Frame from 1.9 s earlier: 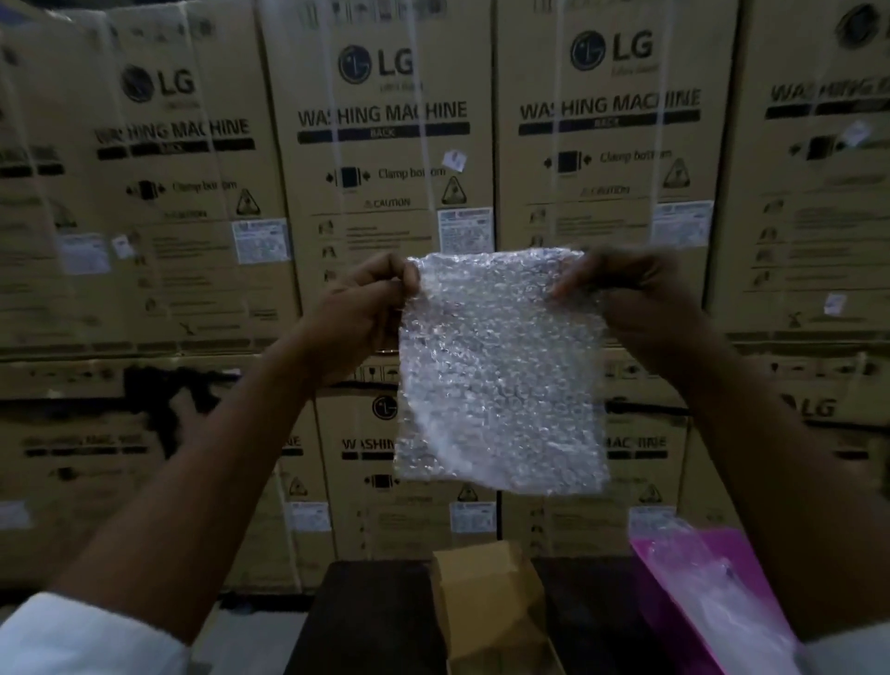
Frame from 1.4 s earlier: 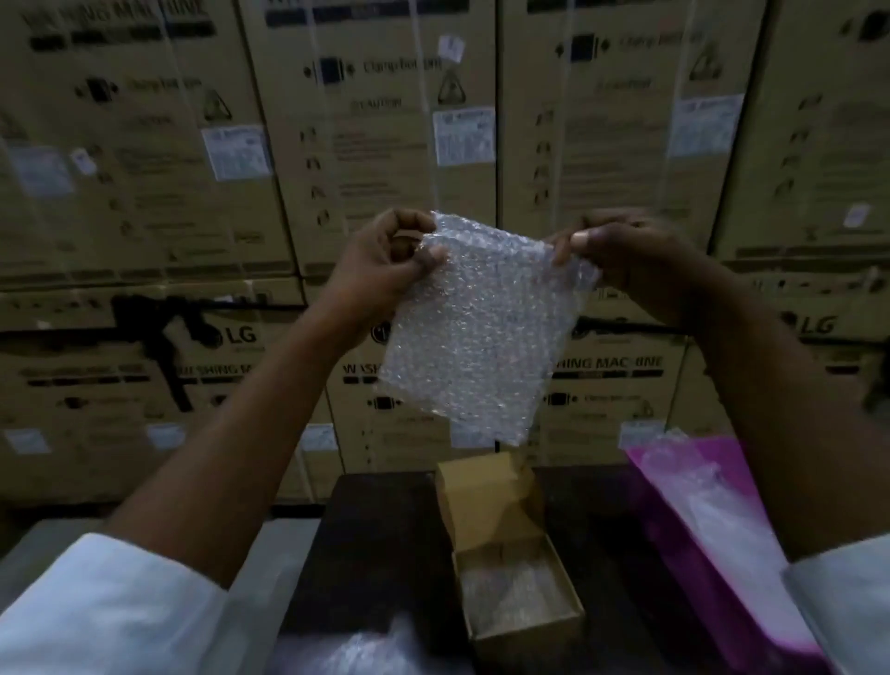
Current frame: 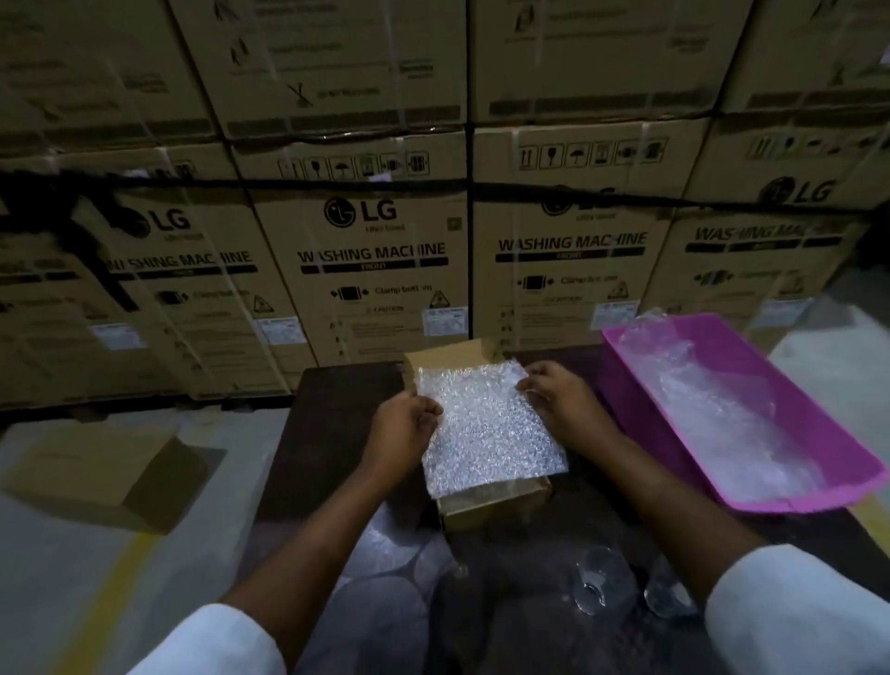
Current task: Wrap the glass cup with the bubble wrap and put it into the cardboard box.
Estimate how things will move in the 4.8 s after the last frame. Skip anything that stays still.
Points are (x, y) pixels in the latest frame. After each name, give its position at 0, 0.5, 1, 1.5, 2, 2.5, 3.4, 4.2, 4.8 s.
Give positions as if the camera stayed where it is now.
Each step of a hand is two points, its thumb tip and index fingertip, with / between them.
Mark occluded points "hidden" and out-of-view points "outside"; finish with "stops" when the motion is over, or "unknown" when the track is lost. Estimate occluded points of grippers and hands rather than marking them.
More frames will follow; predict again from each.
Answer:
folded bubble wrap sheet: (487, 429) (491, 469) (496, 470) (485, 462) (483, 469) (485, 467) (485, 473) stops
left hand: (433, 418)/(438, 416) (441, 462)/(443, 454) (462, 478)/(472, 459) (472, 487)/(475, 463) (464, 475)/(465, 464) (479, 493)/(471, 466) (462, 483)/(467, 450) (465, 484)/(470, 459) (464, 476)/(479, 446)
right hand: (528, 397)/(520, 389) (523, 442)/(515, 429) (519, 443)/(508, 426) (504, 472)/(488, 451) (498, 474)/(481, 450) (510, 465)/(492, 452) (505, 471)/(472, 444) (509, 485)/(476, 449) (510, 475)/(480, 438)

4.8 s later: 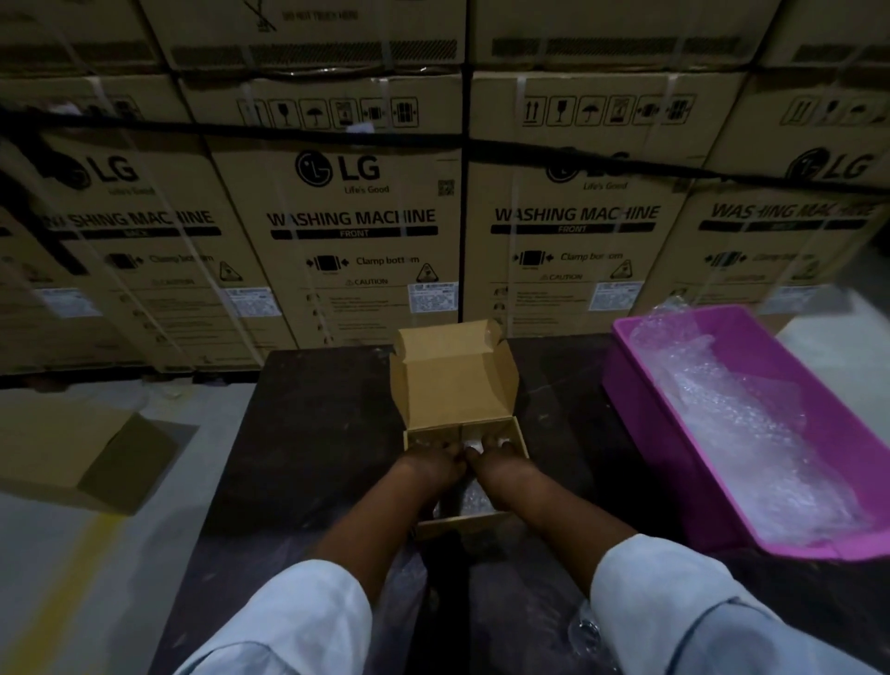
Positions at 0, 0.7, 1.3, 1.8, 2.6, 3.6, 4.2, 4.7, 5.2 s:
folded bubble wrap sheet: (470, 490) (472, 488) (495, 474) (495, 474) (495, 474) hidden hidden hidden hidden
bubble wrap sheet with rounded edge: (726, 420) (726, 420) (726, 420) (726, 420) (709, 395) outside outside outside outside
left hand: (446, 488)/(465, 451) (430, 497)/(460, 451) (462, 463)/(470, 439) (636, 380)/(628, 377) (671, 404)/(665, 384) (758, 118)/(754, 121) outside outside outside
right hand: (500, 487)/(467, 442) (497, 488)/(468, 439) (492, 462)/(477, 441) (698, 382)/(701, 358) (705, 422)/(699, 402) outside outside outside outside

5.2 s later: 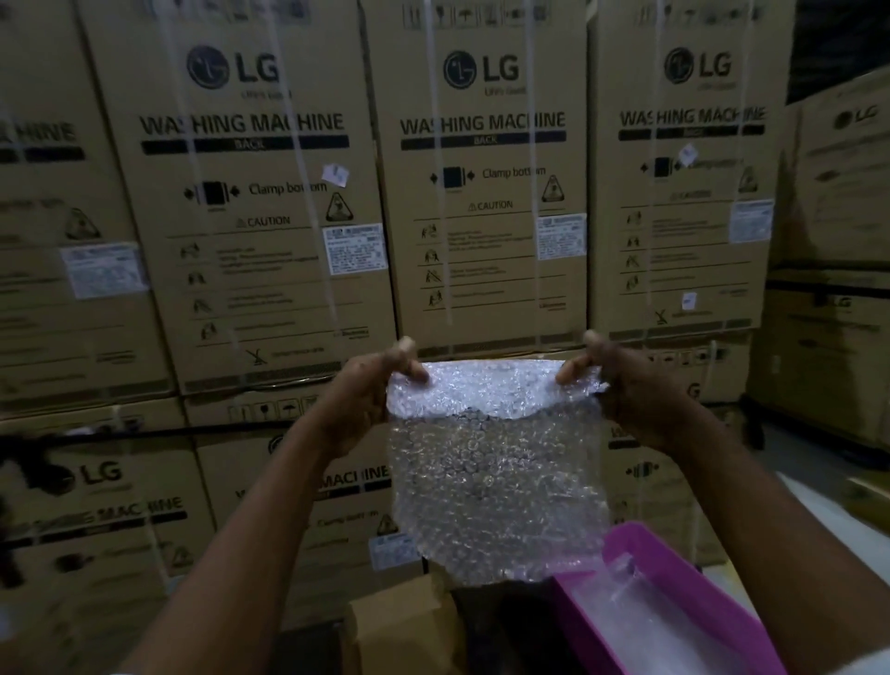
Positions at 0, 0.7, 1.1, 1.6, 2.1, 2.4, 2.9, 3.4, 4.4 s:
bubble wrap sheet with rounded edge: (498, 459) (471, 423) (466, 441) (458, 425) (463, 408) (463, 402) (449, 407) (443, 399) (451, 417)
left hand: (422, 358)/(425, 379) (386, 370)/(392, 365) (368, 368)/(372, 366) (393, 404)/(399, 369) (393, 387)/(392, 371) (392, 398)/(395, 382) (372, 411)/(384, 404) (393, 398)/(398, 388) (388, 426)/(399, 385)
right hand: (574, 351)/(561, 379) (539, 366)/(533, 347) (546, 385)/(534, 374) (552, 382)/(503, 326) (527, 385)/(512, 372) (523, 364)/(499, 335) (521, 370)/(497, 339) (515, 387)/(504, 365) (513, 427)/(488, 384)

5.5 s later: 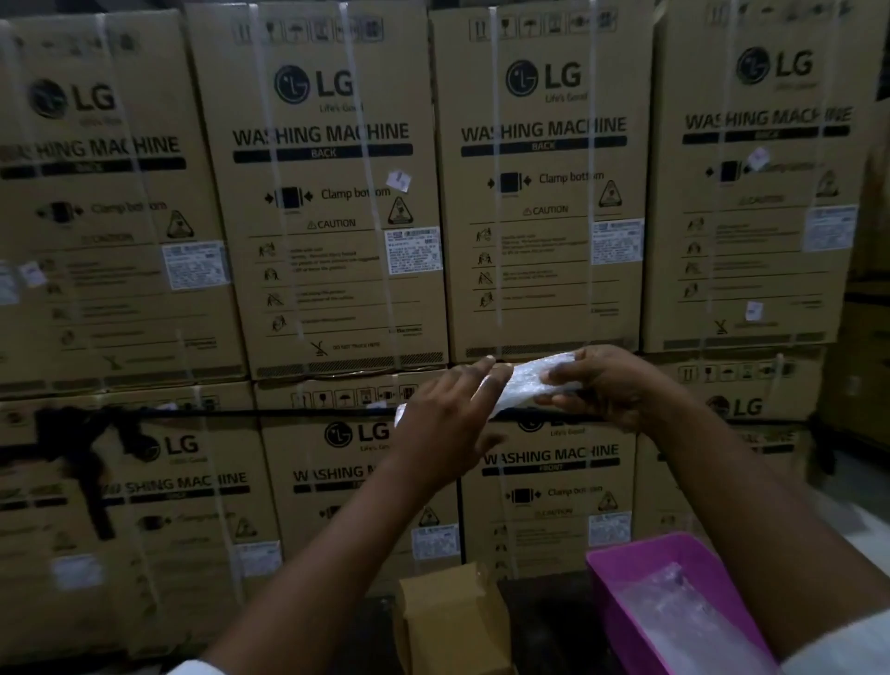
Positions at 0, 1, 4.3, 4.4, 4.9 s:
bubble wrap sheet with rounded edge: (512, 384) (504, 386) hidden (628, 611) (539, 489)
clear glass cup: hidden hidden hidden (550, 633) (502, 536)
left hand: (506, 438)/(500, 366) (486, 377)/(496, 363) unknown
right hand: (545, 379)/(540, 371) (514, 386)/(501, 365) unknown

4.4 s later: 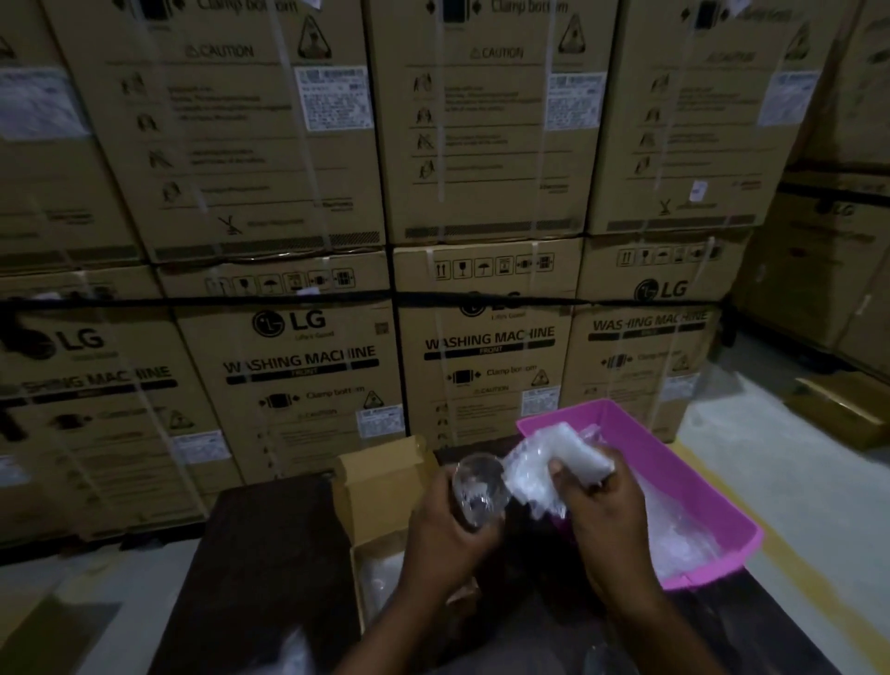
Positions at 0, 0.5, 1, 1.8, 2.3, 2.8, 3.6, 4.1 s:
bubble wrap sheet with rounded edge: (552, 466) (467, 360) (380, 416) (374, 487) (357, 542) (386, 569) (393, 572) (389, 581)
clear glass cup: (478, 490) (430, 411) (387, 407) (372, 492) (357, 547) (386, 577) (391, 581) (389, 588)
left hand: (509, 520)/(482, 481) (454, 435)/(424, 383) (409, 420)/(378, 374) (399, 508)/(368, 455) (393, 549)/(353, 525) (394, 572)/(367, 524) (383, 586)/(387, 572) (386, 609)/(386, 578)
right hand: (548, 465)/(561, 453) (469, 366)/(487, 340) (378, 432)/(372, 375) (382, 478)/(380, 453) (364, 511)/(365, 487) (384, 555)/(399, 558) (387, 574)/(398, 555) (407, 599)/(392, 564)

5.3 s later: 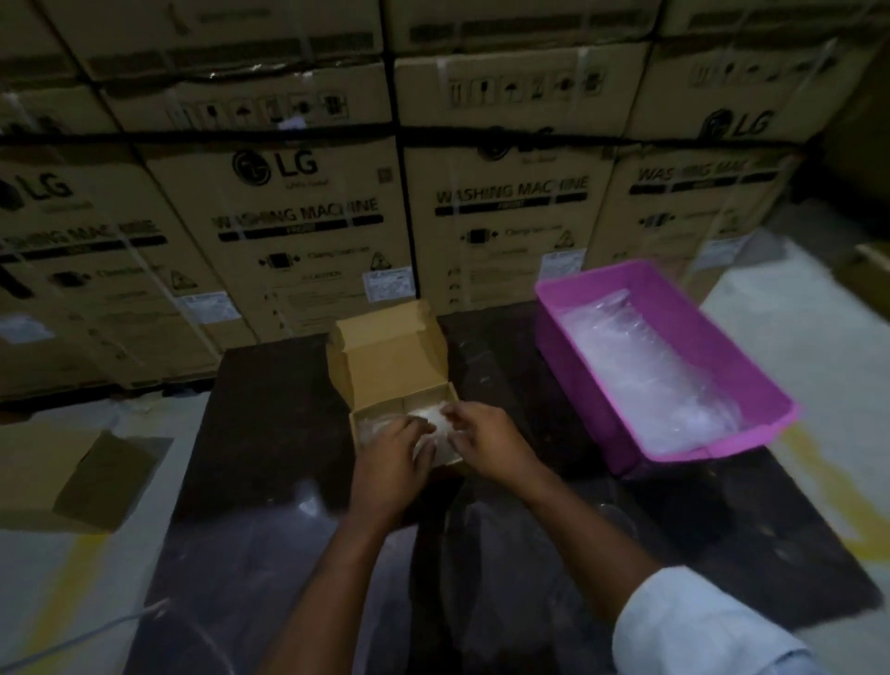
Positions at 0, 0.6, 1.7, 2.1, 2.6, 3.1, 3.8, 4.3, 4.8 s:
square bubble wrap sheet: (647, 373) (647, 373) (629, 382) (657, 340) (695, 110) (531, 110) (389, 225) (364, 208) (380, 207)
left hand: (430, 438)/(431, 426) (633, 364)/(629, 335) (600, 337)/(605, 328) (649, 287)/(652, 278) (626, 58)/(621, 67) outside (302, 38)/outside (278, 88)/(272, 30) (258, 123)/(246, 100)
right hand: (451, 433)/(443, 410) (661, 354)/(658, 336) (634, 375)/(624, 349) (659, 293)/(652, 276) (769, 107)/(766, 75) (658, 30)/(628, 17) (508, 124)/(515, 5) (494, 176)/(483, 47) (491, 107)/(483, 75)

